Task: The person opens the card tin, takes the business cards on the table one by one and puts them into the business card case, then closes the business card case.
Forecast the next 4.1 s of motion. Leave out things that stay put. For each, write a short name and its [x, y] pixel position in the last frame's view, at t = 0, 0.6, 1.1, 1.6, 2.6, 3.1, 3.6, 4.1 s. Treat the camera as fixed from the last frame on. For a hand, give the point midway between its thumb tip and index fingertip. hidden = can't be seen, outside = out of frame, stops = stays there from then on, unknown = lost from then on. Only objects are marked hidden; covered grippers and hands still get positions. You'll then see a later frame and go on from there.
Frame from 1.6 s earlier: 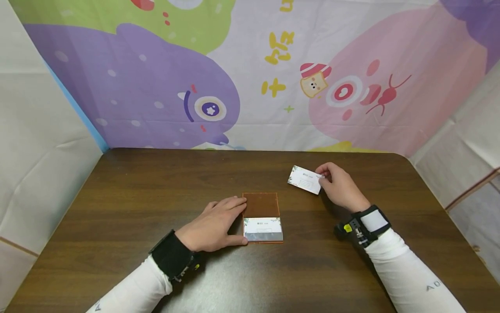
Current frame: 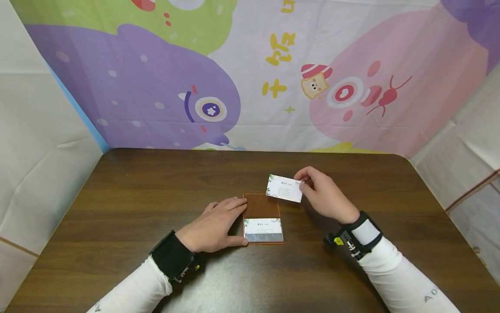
white printed business card: [284, 189] [274, 196] [269, 202] [265, 208] [263, 217] [263, 221] [263, 225] [263, 227]
right hand: [293, 181] [282, 186] [276, 191] [271, 196] [270, 204] [270, 208] [270, 212] [270, 215]

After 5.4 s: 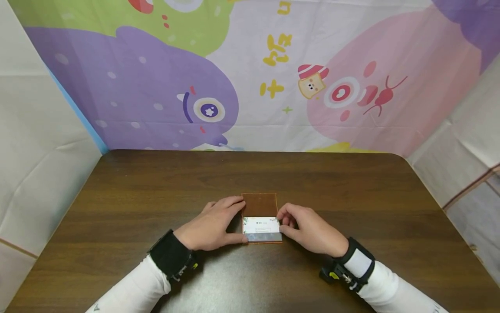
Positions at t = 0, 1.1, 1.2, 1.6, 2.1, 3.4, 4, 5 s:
left hand: [245, 216] [241, 195] [242, 195] [241, 196] [242, 194] [244, 204] [245, 211] [247, 223]

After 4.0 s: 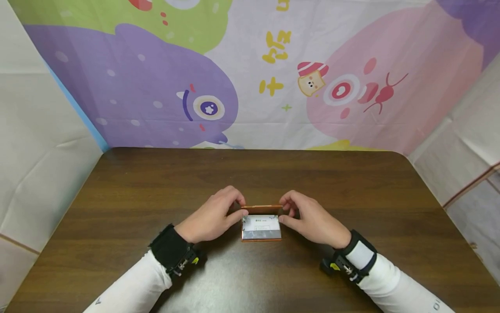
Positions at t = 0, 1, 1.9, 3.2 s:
left hand: [244, 209] [246, 221] [245, 225] unknown
right hand: [276, 209] [270, 216] [269, 222] unknown

